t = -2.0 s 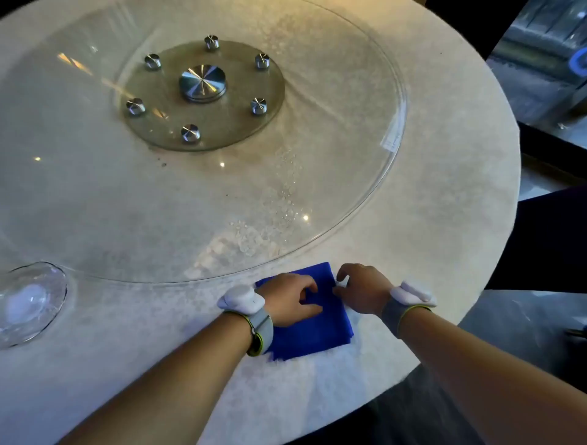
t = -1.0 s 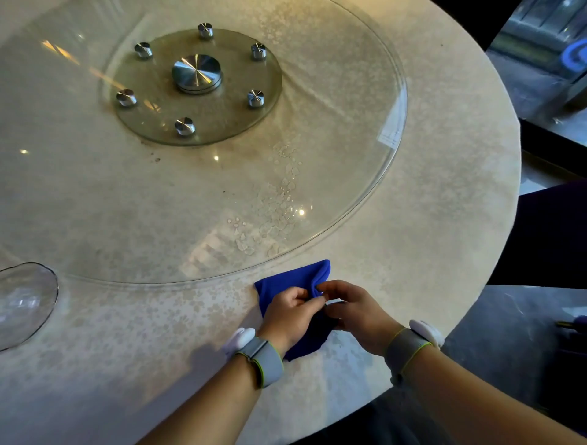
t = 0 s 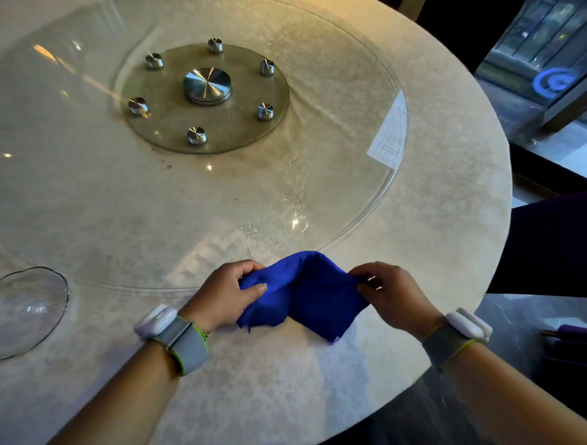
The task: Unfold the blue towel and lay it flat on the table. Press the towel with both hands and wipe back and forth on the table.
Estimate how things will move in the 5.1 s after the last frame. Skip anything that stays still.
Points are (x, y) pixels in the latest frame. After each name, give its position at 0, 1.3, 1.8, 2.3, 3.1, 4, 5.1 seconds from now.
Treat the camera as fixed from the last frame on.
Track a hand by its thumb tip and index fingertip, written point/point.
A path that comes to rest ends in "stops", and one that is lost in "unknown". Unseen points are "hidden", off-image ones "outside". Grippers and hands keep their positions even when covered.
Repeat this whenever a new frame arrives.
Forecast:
blue towel: (303, 294) (275, 237) (278, 238) (284, 220) (288, 158) (290, 132) (287, 244)
left hand: (263, 287)/(270, 280) (220, 206)/(225, 204) (278, 239)/(280, 216) (282, 220)/(282, 193) (286, 156)/(284, 136) (291, 130)/(288, 112) (289, 252)/(285, 224)
right hand: (364, 288)/(349, 279) (342, 208)/(330, 205) (287, 237)/(289, 217) (289, 219)/(293, 196) (291, 153)/(292, 136) (295, 128)/(295, 113) (295, 245)/(293, 219)

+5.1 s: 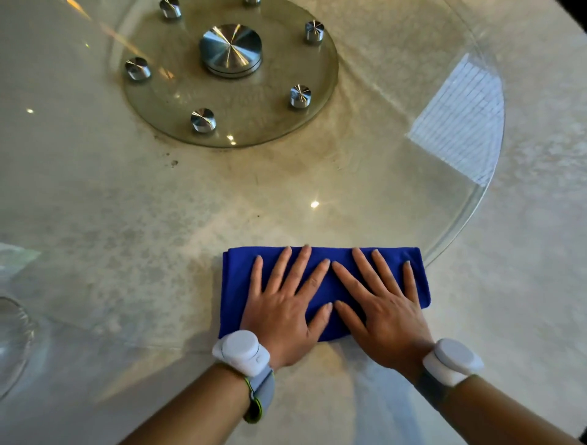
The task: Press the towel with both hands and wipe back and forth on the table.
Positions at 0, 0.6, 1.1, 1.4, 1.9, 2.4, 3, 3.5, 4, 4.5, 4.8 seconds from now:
blue towel: (324, 292) (320, 207) (310, 131) (310, 101) (316, 94) (310, 129) (312, 255) (322, 284) (329, 168) (330, 105) (332, 99)
round glass turntable: (231, 50) (246, 39) (246, 45) (245, 45) (245, 48) (250, 42) (252, 32) (244, 21) (250, 29) (247, 37) (247, 41)
left hand: (326, 305)/(323, 261) (319, 207)/(317, 173) (309, 129)/(306, 101) (309, 99)/(307, 73) (314, 91)/(312, 67) (308, 127)/(307, 99) (311, 259)/(313, 220) (320, 290)/(320, 249) (322, 167)/(320, 135) (323, 101)/(317, 76) (328, 96)/(321, 70)
right hand: (337, 300)/(337, 259) (328, 204)/(329, 173) (317, 125)/(317, 101) (316, 97)/(318, 77) (322, 88)/(323, 69) (316, 124)/(317, 102) (322, 261)/(324, 226) (337, 287)/(335, 251) (343, 169)/(343, 139) (343, 104)/(343, 80) (346, 96)/(346, 74)

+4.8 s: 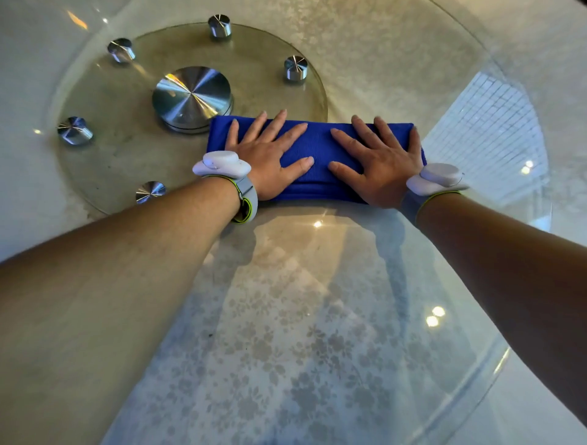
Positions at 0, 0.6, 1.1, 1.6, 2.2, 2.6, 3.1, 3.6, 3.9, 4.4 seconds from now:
blue towel: (316, 161) (293, 197) (243, 324) outside (266, 271) (235, 195) (222, 168) (231, 235) (247, 319) outside
round glass turntable: (193, 100) (193, 99) (185, 105) (168, 114) (185, 103) (198, 98) (199, 94) (193, 100) (183, 108) (178, 107)
left hand: (310, 159)/(303, 122) (287, 193)/(280, 153) (241, 323)/(233, 262) outside/(325, 394) (264, 276)/(243, 224) (229, 198)/(211, 157) (218, 169)/(200, 132) (225, 241)/(207, 195) (242, 326)/(222, 267) outside/(249, 390)
right hand: (333, 160)/(335, 128) (307, 200)/(313, 161) (260, 344)/(262, 286) outside/(357, 389) (283, 270)/(278, 219) (245, 190)/(241, 152) (231, 164)/(231, 130) (244, 234)/(241, 190) (266, 322)/(261, 264) outside/(294, 390)

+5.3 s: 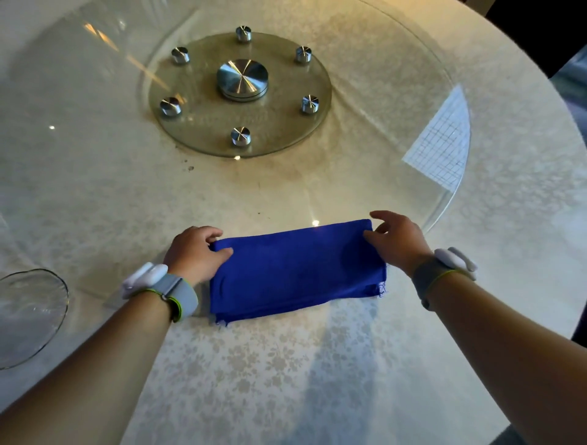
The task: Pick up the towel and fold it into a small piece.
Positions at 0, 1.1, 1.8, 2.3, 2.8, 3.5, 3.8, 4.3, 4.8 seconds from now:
blue towel: (299, 270) (303, 282) (298, 328) (360, 337) (425, 331) (398, 384) (392, 365) (383, 359) (385, 364)
left hand: (231, 249)/(222, 236) (293, 250)/(297, 243) (294, 282)/(306, 263) (318, 304)/(353, 242) (361, 313)/(387, 306) (358, 341)/(370, 334) (354, 323)/(358, 299) (376, 378)/(365, 326) (380, 361)/(369, 317)
right hand: (367, 231)/(368, 214) (313, 240)/(310, 240) (314, 295)/(311, 278) (404, 303)/(396, 302) (495, 333)/(497, 328) (440, 343)/(436, 339) (431, 315)/(421, 299) (400, 356)/(405, 317) (404, 346)/(409, 303)

